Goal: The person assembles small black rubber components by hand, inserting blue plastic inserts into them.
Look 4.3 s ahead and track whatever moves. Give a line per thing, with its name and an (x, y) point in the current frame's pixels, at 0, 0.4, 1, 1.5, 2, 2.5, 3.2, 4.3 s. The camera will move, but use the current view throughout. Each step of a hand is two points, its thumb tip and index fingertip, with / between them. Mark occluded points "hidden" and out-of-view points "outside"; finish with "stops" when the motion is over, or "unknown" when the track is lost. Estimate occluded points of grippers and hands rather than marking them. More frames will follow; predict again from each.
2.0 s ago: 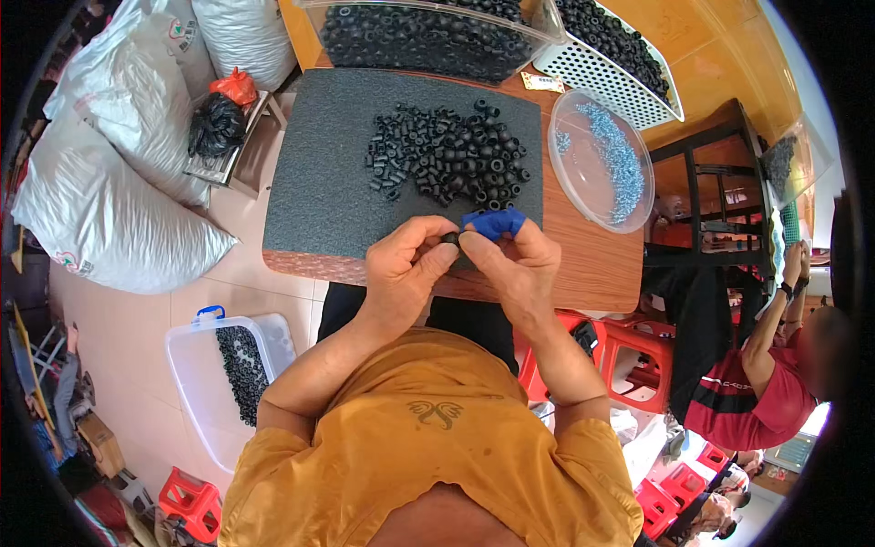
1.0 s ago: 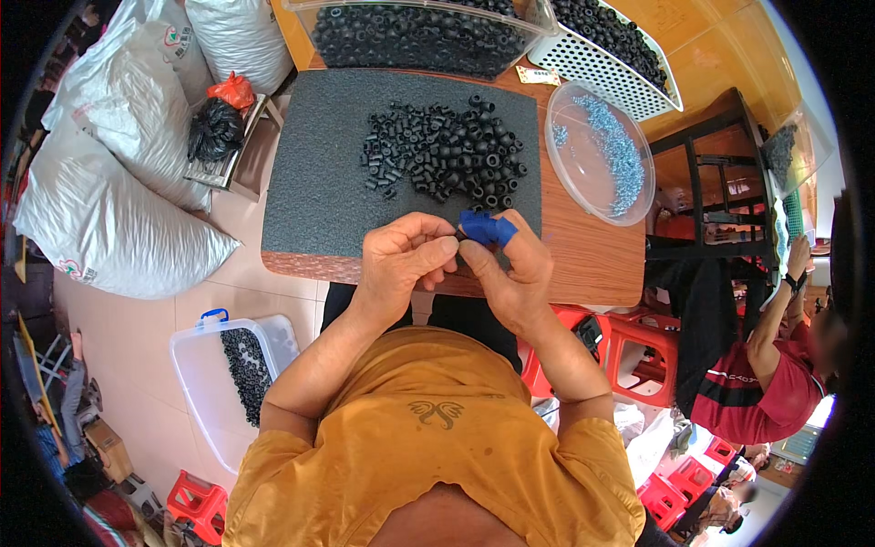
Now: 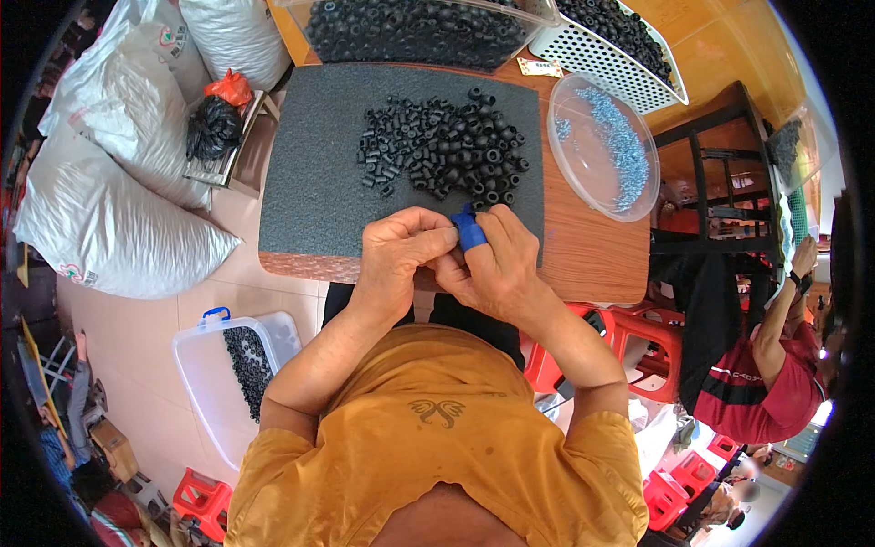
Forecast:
black rubber ring: (452, 238) (449, 239) (434, 241) (444, 243) (438, 231) (441, 229) (446, 225) (423, 214)
left hand: (448, 230)/(452, 233) (438, 236)/(450, 237) (424, 233)/(439, 232) (435, 230)/(448, 254) (428, 219)/(442, 240) (434, 226)/(451, 244) (435, 218)/(450, 227) (416, 214)/(431, 212)
right hand: (452, 244)/(468, 236) (451, 243)/(469, 237) (438, 255)/(455, 248) (445, 253)/(467, 250) (440, 240)/(462, 246) (450, 255)/(462, 246) (443, 236)/(468, 244) (435, 121)/(440, 110)

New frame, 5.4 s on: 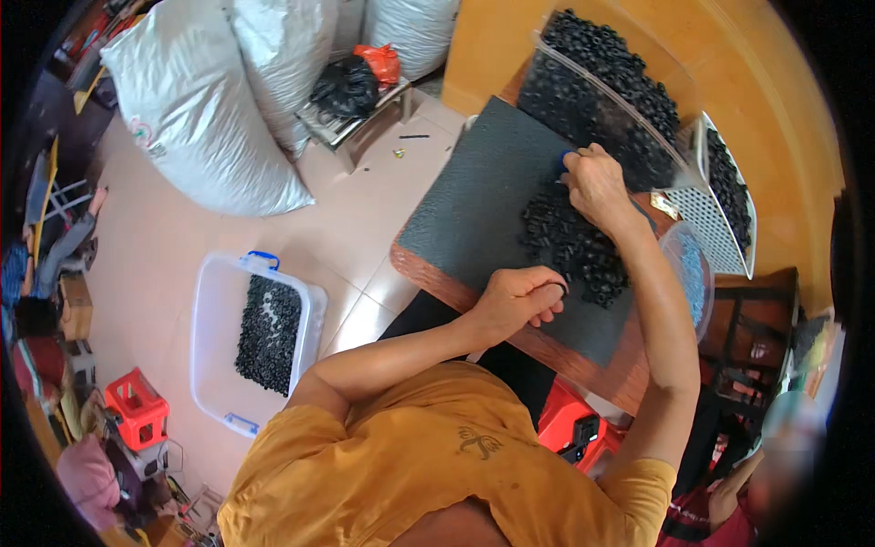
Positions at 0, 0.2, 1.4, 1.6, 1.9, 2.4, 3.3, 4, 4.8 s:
right hand: (574, 179)/(572, 174) (578, 176)/(580, 173) (583, 188)/(589, 186) (568, 186)/(573, 185) (559, 186)/(559, 184) (585, 257)/(586, 237) (564, 301)/(574, 294) (572, 172)/(579, 172) (555, 306)/(570, 296)

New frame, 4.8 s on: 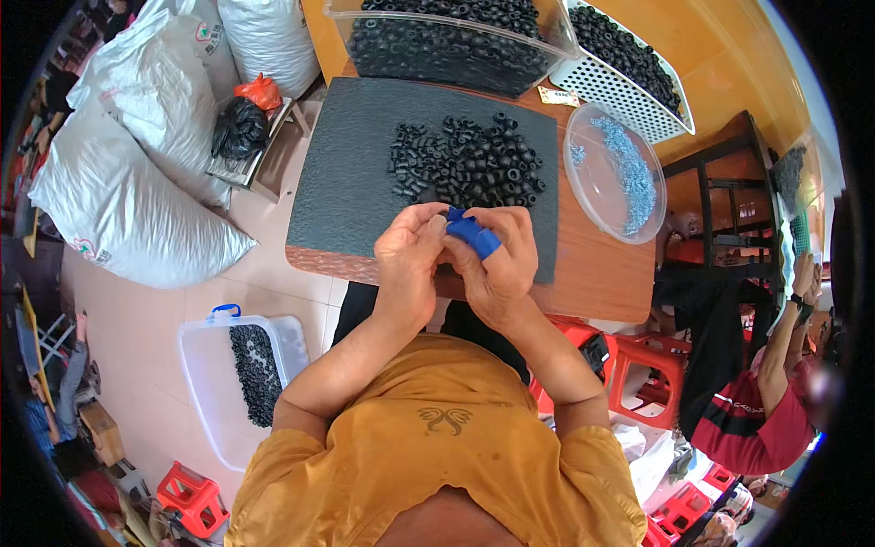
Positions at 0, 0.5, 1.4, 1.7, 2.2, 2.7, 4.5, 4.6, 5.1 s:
black rubber ring: (459, 227) (467, 232) (468, 237) stops
left hand: (440, 218)/(447, 210) (459, 230)/(469, 221) (460, 237)/(471, 228) (458, 239)/(470, 232) (470, 248)/(476, 234) (469, 241)/(477, 236) unknown
right hand: (454, 240)/(461, 224) (491, 235)/(498, 223) (485, 246)/(490, 234) (488, 249)/(491, 236) (490, 248)/(494, 237) (494, 247)/(498, 236) (494, 241)/(494, 231) stops

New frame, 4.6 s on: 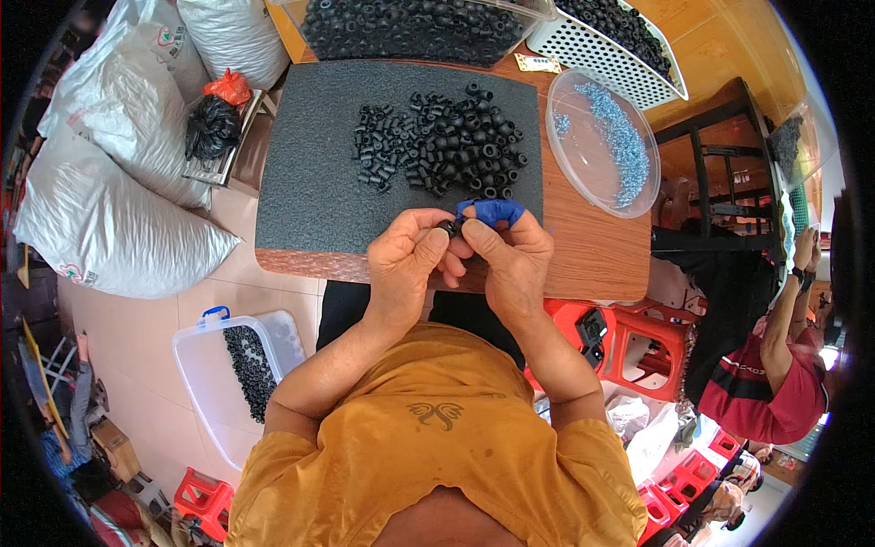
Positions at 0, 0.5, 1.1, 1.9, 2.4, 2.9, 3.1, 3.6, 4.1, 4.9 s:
right hand: (473, 225)/(472, 214) (467, 225)/(469, 216) (464, 234)/(469, 222) (468, 239)/(471, 224) (461, 247)/(469, 227) (448, 243)/(461, 222) (446, 243)/(465, 229) (443, 240)/(465, 230) (447, 251)/(462, 245) (460, 251)/(474, 244)

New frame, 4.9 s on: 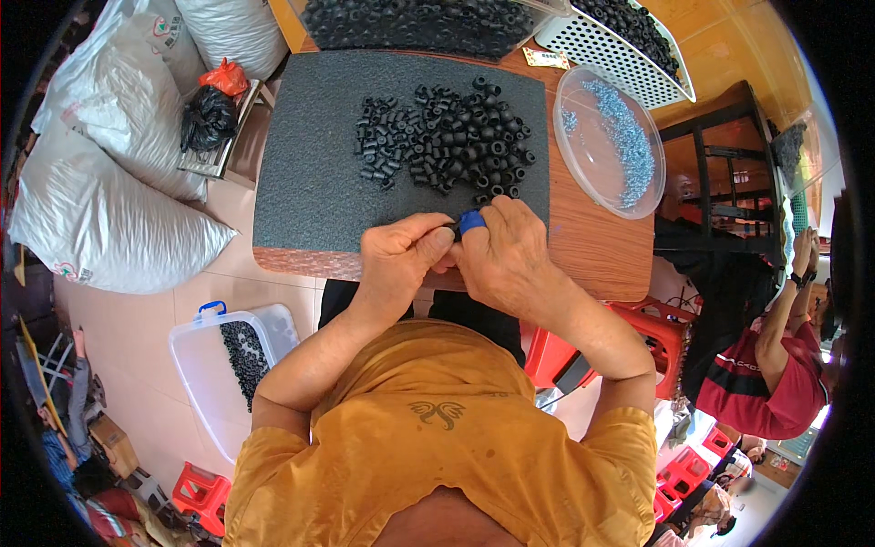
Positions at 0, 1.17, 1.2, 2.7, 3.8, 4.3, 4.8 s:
left hand: (450, 231)/(455, 226) (442, 222)/(457, 241) (443, 222)/(457, 241) (438, 238)/(451, 239) (274, 262)/(280, 263) (280, 220)/(278, 218) (278, 193)/(273, 181)
right hand: (464, 250)/(479, 243) (455, 238)/(482, 241) (455, 239)/(481, 241) outside/(625, 0) (438, 260)/(436, 255) (431, 246)/(424, 238) (460, 256)/(439, 250)

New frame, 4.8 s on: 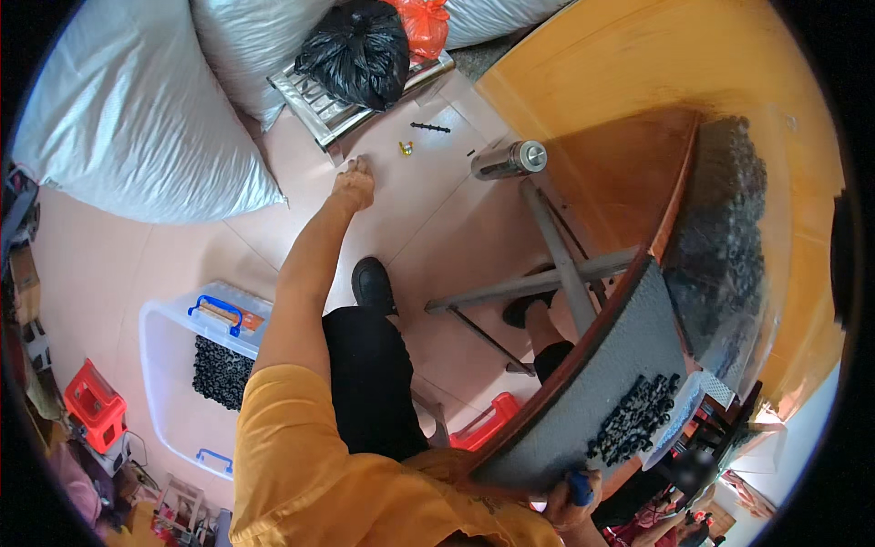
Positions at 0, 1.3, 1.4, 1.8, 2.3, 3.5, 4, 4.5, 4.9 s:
left hand: (363, 190)/(364, 168) (353, 205)/(358, 179) (351, 208)/(356, 185) (348, 228)/(349, 219) (349, 260)/(348, 256) (577, 434)/(592, 435) (588, 451)/(609, 453) (590, 466)/(600, 464) (608, 481)/(617, 467)
right hand: (571, 484)/(567, 481) (569, 502)/(573, 506) (568, 506)/(571, 509) (570, 500)/(571, 501) (560, 493)/(563, 489) (572, 489)/(583, 494) (628, 466)/(637, 468) (636, 439)/(650, 444) (604, 488)/(627, 490)

